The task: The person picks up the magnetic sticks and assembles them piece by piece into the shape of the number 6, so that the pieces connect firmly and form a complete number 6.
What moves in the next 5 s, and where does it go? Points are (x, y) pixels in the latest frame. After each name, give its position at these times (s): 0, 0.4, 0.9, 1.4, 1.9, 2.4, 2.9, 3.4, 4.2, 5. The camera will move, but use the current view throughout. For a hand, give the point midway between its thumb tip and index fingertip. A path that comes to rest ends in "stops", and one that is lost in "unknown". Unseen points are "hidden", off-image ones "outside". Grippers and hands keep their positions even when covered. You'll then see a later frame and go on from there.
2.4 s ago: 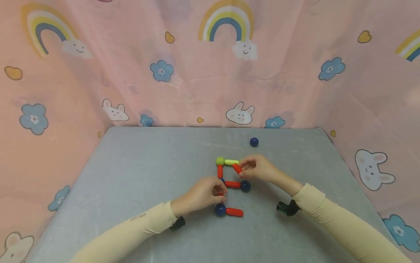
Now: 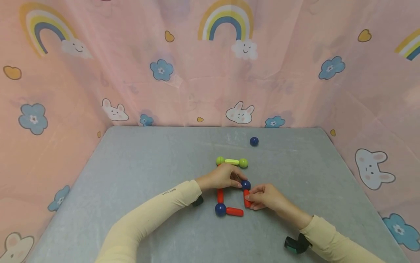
dark blue magnetic ball: (255, 142) (255, 142) (255, 142) (255, 142) (255, 142) (255, 142) (255, 142) (254, 141) (256, 143) (262, 173)
left hand: (250, 183) (250, 183) (249, 183) (249, 183) (249, 183) (246, 194) (240, 211) stops
right hand: (251, 196) (251, 196) (252, 196) (251, 196) (251, 196) (260, 185) (267, 151) (260, 138) (260, 140) (266, 171)

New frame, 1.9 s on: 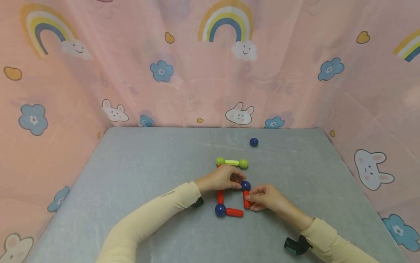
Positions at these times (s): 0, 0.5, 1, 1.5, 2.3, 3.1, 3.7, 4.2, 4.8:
dark blue magnetic ball: (254, 142) (254, 142) (254, 142) (254, 142) (256, 144) (262, 173) (253, 206) (250, 213) (249, 214)
left hand: (249, 183) (246, 195) (240, 212) stops
right hand: (251, 197) (260, 186) (266, 151) (259, 139) (260, 141) (266, 171) (257, 203) (253, 210) (252, 212)

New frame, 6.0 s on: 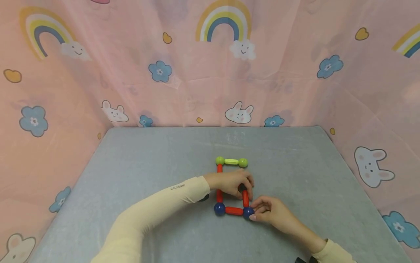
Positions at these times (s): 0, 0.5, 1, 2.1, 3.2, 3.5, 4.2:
red magnetic stick: (246, 199) (246, 198) (247, 199) (246, 198) (244, 193) (242, 185) (235, 168)
dark blue magnetic ball: (249, 213) (248, 213) (248, 213) (247, 213) (247, 207) (245, 197) (237, 179)
magnetic stick and ball assembly: (232, 184) (231, 184) (231, 184) (231, 184) (230, 180) (228, 173) (222, 159)
left hand: (252, 198) (252, 197) (253, 194) (227, 162) (225, 159) (222, 153) (217, 142)
right hand: (256, 211) (255, 211) (255, 211) (254, 210) (253, 204) (251, 194) (245, 177)

